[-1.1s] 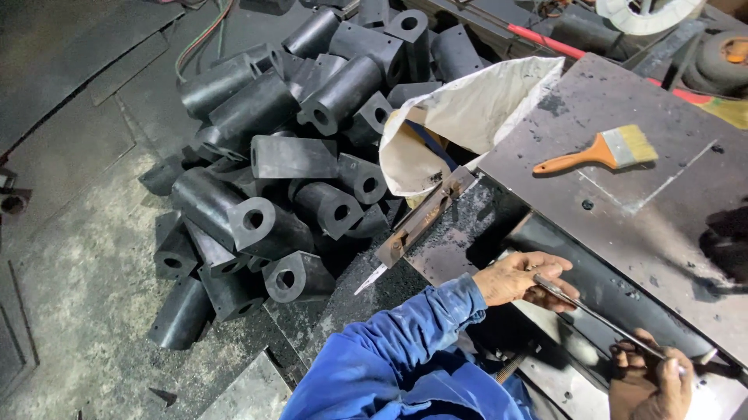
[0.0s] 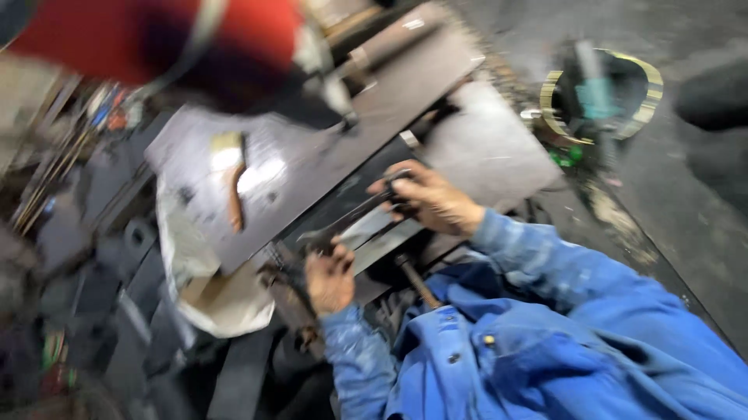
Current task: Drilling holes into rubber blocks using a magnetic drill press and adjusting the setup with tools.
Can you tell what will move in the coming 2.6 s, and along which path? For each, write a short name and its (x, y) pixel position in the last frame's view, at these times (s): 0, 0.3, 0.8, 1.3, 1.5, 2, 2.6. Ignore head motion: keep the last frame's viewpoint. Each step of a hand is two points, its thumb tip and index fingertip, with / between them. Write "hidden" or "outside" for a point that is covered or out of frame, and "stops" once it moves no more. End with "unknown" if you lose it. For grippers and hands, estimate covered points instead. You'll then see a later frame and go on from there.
steel open-ended wrench: (354, 215) (344, 228) (342, 255) (347, 271) (354, 274) (376, 229) (389, 244)
left hand: (312, 258)/(317, 241) (297, 267)/(292, 239) (282, 284)/(286, 252) (289, 276)/(295, 250) (283, 278)/(294, 243) (295, 269)/(327, 230) (305, 255)/(340, 230)
right hand: (399, 182)/(389, 175) (397, 199)/(388, 200) (387, 260)/(368, 225) (395, 289)/(380, 274) (396, 279)/(382, 270) (431, 207)/(422, 192) (460, 206)/(449, 215)

